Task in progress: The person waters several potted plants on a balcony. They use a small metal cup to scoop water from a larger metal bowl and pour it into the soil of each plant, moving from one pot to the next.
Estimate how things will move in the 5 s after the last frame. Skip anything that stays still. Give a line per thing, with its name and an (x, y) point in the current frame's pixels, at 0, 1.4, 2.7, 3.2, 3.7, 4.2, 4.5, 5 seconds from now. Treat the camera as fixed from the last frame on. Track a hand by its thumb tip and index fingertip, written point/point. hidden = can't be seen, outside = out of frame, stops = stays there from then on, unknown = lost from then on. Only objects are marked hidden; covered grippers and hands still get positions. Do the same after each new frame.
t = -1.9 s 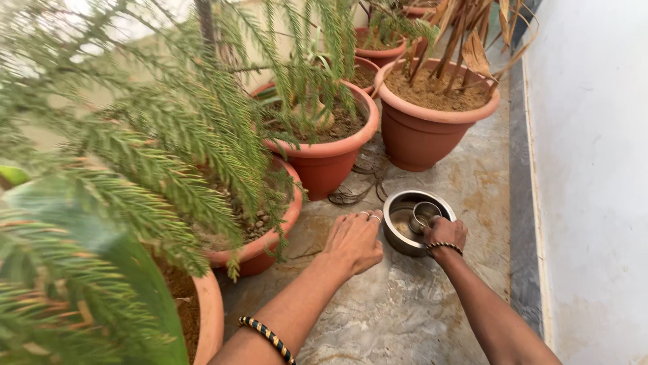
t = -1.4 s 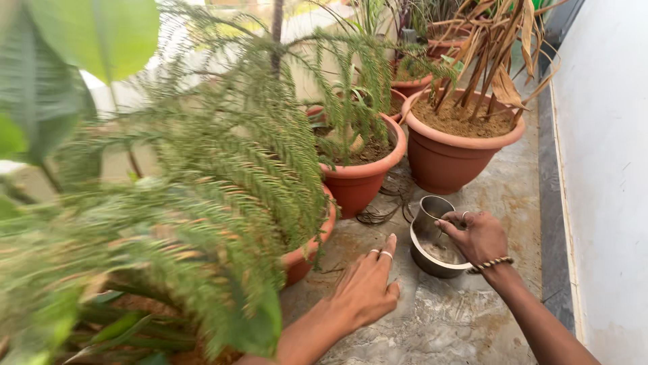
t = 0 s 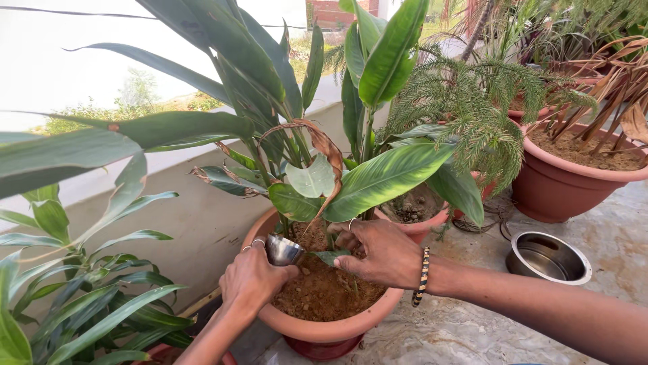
small steel cup: (283, 250) (299, 248) (317, 249) (415, 241) (511, 246) (538, 250) (533, 262) (534, 260)
left hand: (296, 274)/(267, 251) (314, 256)/(287, 248) (326, 265)/(308, 238) (430, 259)/(413, 234) (486, 277)/(477, 231) (511, 277)/(501, 242) (512, 268)/(504, 240) (510, 272)/(504, 245)
right hand: (340, 265)/(333, 229) (336, 254)/(329, 232) (351, 250)/(347, 228) (431, 246)/(434, 243) (509, 251)/(522, 251) (532, 257)/(539, 257) (529, 271)/(535, 270) (528, 267)/(535, 262)

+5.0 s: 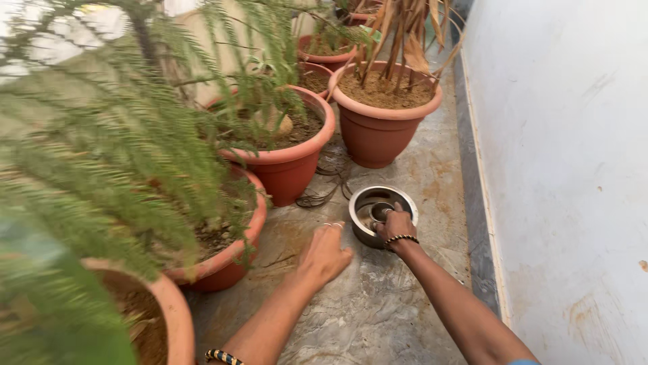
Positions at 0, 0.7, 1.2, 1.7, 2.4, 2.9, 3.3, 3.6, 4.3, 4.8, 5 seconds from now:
left hand: (346, 248)/(340, 220) (91, 359)/(98, 344) (63, 353)/(66, 316) (73, 337)/(76, 308) outside outside/(58, 322) (53, 362)/(54, 337) (47, 359)/(41, 309) (61, 360)/(68, 324) outside/(76, 343) outside
right hand: (379, 224)/(384, 216) outside outside/(119, 323) (86, 327)/(97, 296) outside/(112, 358) (134, 322)/(124, 306) (136, 355)/(121, 348) outside (145, 330)/(135, 302) (137, 343)/(108, 313) outside

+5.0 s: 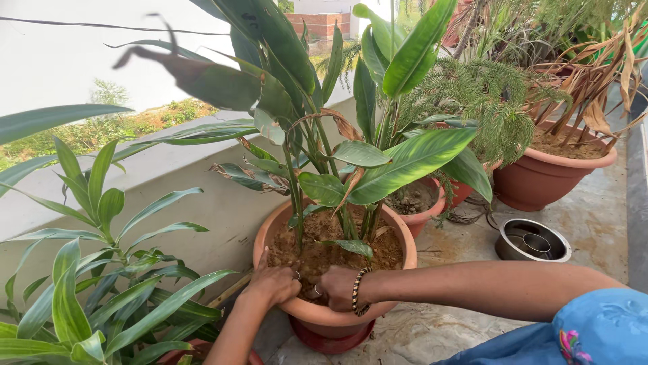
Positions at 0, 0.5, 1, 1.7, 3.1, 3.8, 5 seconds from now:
left hand: (292, 281)/(286, 286) (303, 288)/(291, 291) (299, 288)/(289, 263) (293, 284)/(285, 287) (422, 235)/(420, 222) (415, 243)/(407, 230) (413, 266)/(389, 232)
right hand: (338, 298)/(315, 300) (315, 265)/(318, 258) (311, 279)/(302, 254) (341, 293)/(330, 291) (423, 216)/(412, 206) (424, 228)/(420, 212) (435, 246)/(416, 226)

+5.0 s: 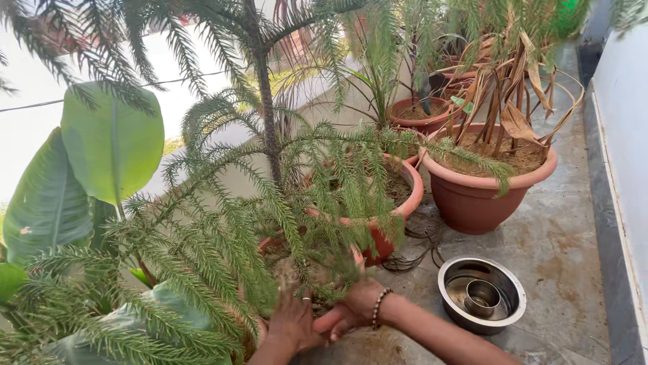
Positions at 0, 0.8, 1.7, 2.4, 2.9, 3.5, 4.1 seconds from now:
small steel cup: (482, 298) (482, 298) (482, 298) (482, 298) (482, 298) (482, 298) (590, 223)
large steel bowl: (481, 294) (481, 294) (481, 294) (481, 294) (481, 294) (472, 301) (556, 229)
left hand: (329, 343)/(306, 298) (323, 283)/(309, 268) (344, 296)/(331, 278) (428, 236)/(421, 213) (451, 258)/(454, 234) (450, 297)/(432, 282) (532, 229)/(489, 217)
right hand: (331, 336)/(319, 302) (326, 262)/(323, 238) (344, 285)/(352, 281) (454, 207)/(446, 193) (507, 281)/(516, 248) (517, 310)/(521, 295) (613, 226)/(631, 221)

